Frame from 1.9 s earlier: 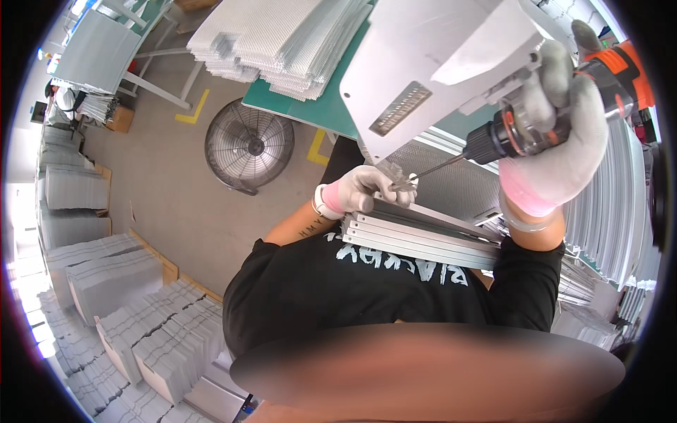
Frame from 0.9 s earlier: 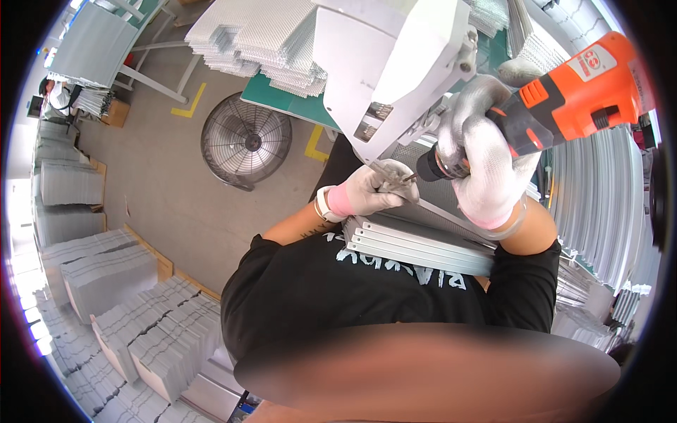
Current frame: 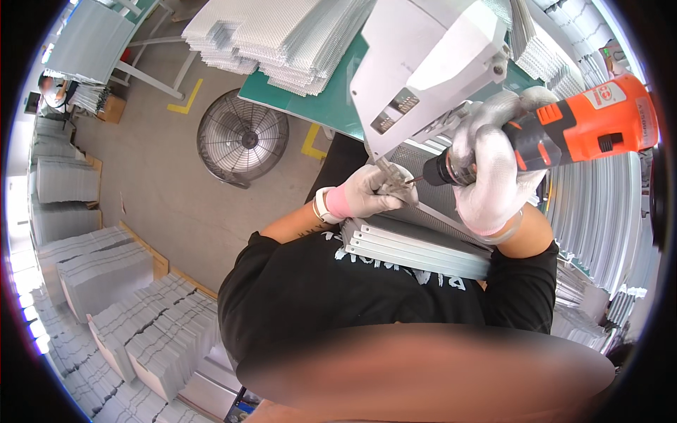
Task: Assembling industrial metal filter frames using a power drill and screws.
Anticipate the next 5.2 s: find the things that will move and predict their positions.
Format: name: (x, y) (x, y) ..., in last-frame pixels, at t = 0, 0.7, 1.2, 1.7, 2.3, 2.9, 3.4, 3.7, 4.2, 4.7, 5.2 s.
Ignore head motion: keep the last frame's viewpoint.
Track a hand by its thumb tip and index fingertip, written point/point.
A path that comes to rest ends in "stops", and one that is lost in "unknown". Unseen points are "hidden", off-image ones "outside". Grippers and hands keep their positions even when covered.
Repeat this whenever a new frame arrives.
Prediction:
orange power drill with screw feeder: (481, 106) (470, 93) (521, 75) (573, 83) (545, 95) (509, 114) (512, 115) (508, 109) (532, 105) (508, 106) (478, 108)
aluminium mesh filter frame: (436, 220) (436, 221) (435, 221) (442, 187) (441, 199) stops
aluminium mesh filter frame: (425, 237) (425, 237) (425, 237) (425, 237) (439, 233) (435, 233) (436, 231) (428, 232) (429, 234) (437, 230) (434, 228)
left hand: (400, 211)/(410, 186) (401, 211)/(411, 190) (400, 210)/(417, 185) (383, 181)/(385, 138) (366, 218)/(393, 224) (370, 213)/(403, 201) (372, 208)/(391, 205) (363, 221)/(414, 202) (357, 228)/(388, 232) (398, 219)/(411, 216) (401, 213)/(415, 208)
right hand: (476, 129)/(509, 92) (468, 122)/(515, 78) (549, 82)/(559, 48) (621, 90)/(622, 62) (625, 115)/(607, 70) (582, 128)/(576, 60) (582, 126)/(578, 57) (572, 118)/(562, 56) (599, 122)/(591, 110) (573, 107)/(563, 119) (491, 130)/(539, 59)

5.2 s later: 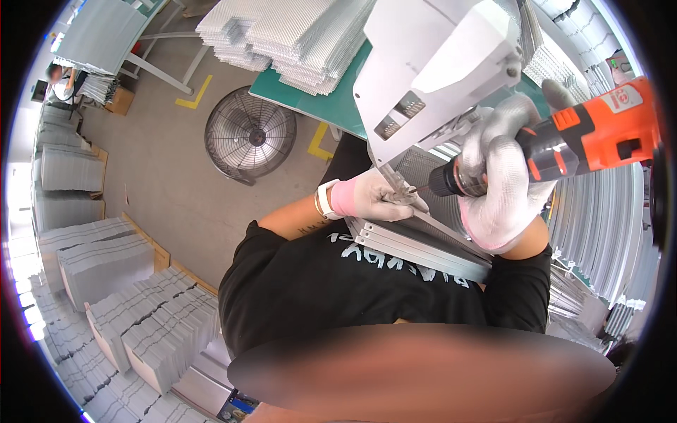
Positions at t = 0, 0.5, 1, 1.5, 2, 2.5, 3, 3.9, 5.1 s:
orange power drill with screw feeder: (487, 111) (461, 104) (475, 93) (580, 58) (586, 37) (567, 75) (551, 73) (489, 101) (535, 61)
aluminium mesh filter frame: (439, 229) (436, 229) (437, 233) (456, 206) stops
aluminium mesh filter frame: (425, 244) (425, 244) (425, 244) (448, 227) (441, 249) (440, 246) (438, 231) stops
left hand: (406, 215)/(420, 210) (405, 212)/(419, 208) (403, 213)/(418, 209) (387, 205)/(377, 174) (359, 219)/(384, 214) (374, 215)/(412, 211) (396, 222)/(405, 212) (391, 222)/(410, 215) (389, 217)/(405, 185)
right hand: (498, 132)/(546, 65) (462, 135)/(504, 69) (491, 113)/(501, 51) unknown

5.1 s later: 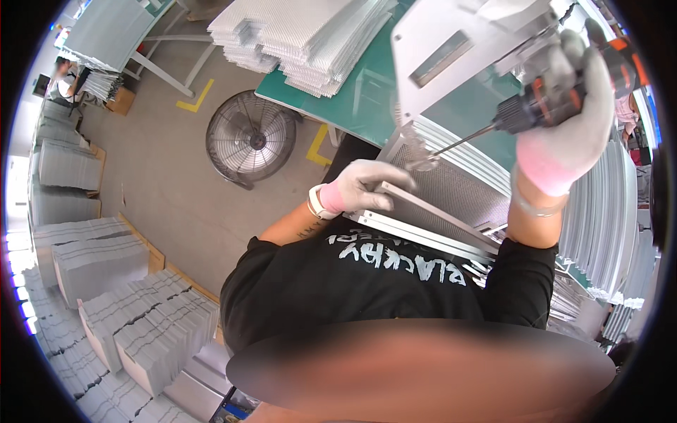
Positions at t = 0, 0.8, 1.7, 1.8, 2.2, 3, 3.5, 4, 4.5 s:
orange power drill with screw feeder: (518, 58) (576, 50) (497, 98) (494, 99) (470, 111) (465, 126) (454, 125) (458, 129) (507, 109)
aluminium mesh filter frame: (437, 218) (436, 200) stops
aluminium mesh filter frame: (427, 236) (437, 224) (434, 227) (434, 227) (432, 225) (423, 231) stops
left hand: (389, 211)/(403, 181) (376, 216)/(396, 197) (388, 215)/(404, 207) (387, 215)/(403, 207) (387, 215)/(405, 207) (386, 229)/(411, 217) (390, 228)/(410, 214) (395, 225)/(412, 217) (396, 218)/(412, 209)

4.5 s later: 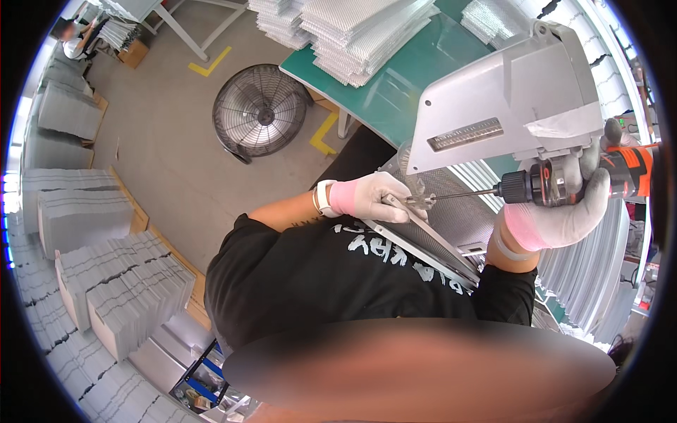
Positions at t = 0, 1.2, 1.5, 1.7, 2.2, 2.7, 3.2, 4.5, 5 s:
orange power drill with screw feeder: (540, 143) (560, 135) (560, 129) (560, 129) (554, 144) (540, 141) (528, 133) (502, 139) (551, 123)
aluminium mesh filter frame: (431, 237) (444, 233) (444, 233) (444, 233) (439, 236) (438, 232) stops
left hand: (403, 219)/(420, 214) (390, 204)/(394, 199) (392, 196)/(392, 190) (377, 157)/(377, 151) (376, 212)/(406, 212) (395, 217)/(407, 214) (400, 215)/(411, 211) (401, 216)/(400, 213) (399, 218)/(407, 212)
right hand: (596, 176)/(602, 120) (614, 162)/(618, 112) (615, 153)/(615, 112) (614, 149)/(602, 142) (617, 179)/(607, 131) (602, 174)/(598, 143) (578, 166)/(589, 118) (486, 167)/(535, 140) (601, 149)/(605, 116)

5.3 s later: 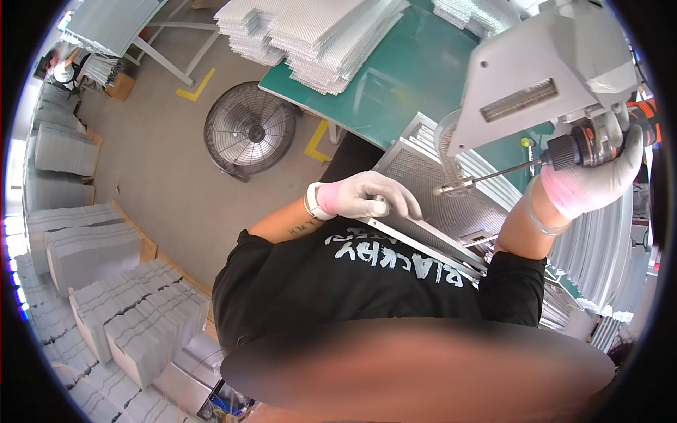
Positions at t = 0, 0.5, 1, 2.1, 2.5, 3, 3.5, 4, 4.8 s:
orange power drill with screw feeder: (577, 106) (585, 115) (520, 115) (642, 179) (635, 192) (617, 122) (626, 120) (621, 120) (628, 207)
aluminium mesh filter frame: (434, 236) (433, 231) (429, 229) (430, 237) (421, 238) (475, 238) hidden hidden hidden
gray-handled hand tool: hidden hidden hidden hidden hidden hidden hidden (607, 184) (574, 316)
left hand: (388, 214)/(398, 218) (397, 233)/(419, 231) (405, 224)/(412, 227) (399, 226)/(411, 229) (383, 235)/(409, 233) (551, 195)/(540, 214) (592, 169)/(583, 175) (609, 142)/(603, 145) (624, 178)/(639, 201)
right hand: (633, 136)/(623, 100) (644, 137)/(633, 126) (593, 136)/(566, 98) unknown

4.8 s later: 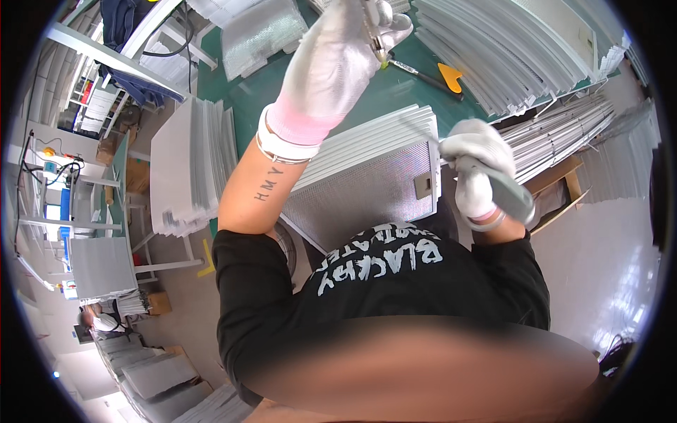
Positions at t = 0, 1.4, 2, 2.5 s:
orange power drill with screw feeder: (370, 13) (377, 5) (380, 1) (329, 7)
gray-handled hand tool: (489, 180) (466, 144) (450, 135) (448, 61)
left hand: (313, 28)/outside (359, 1)/outside (366, 17)/(406, 27) (257, 29)/outside
right hand: (451, 178)/(444, 142) (424, 109)/(431, 90) (424, 108)/(422, 90) (433, 58)/(433, 53)

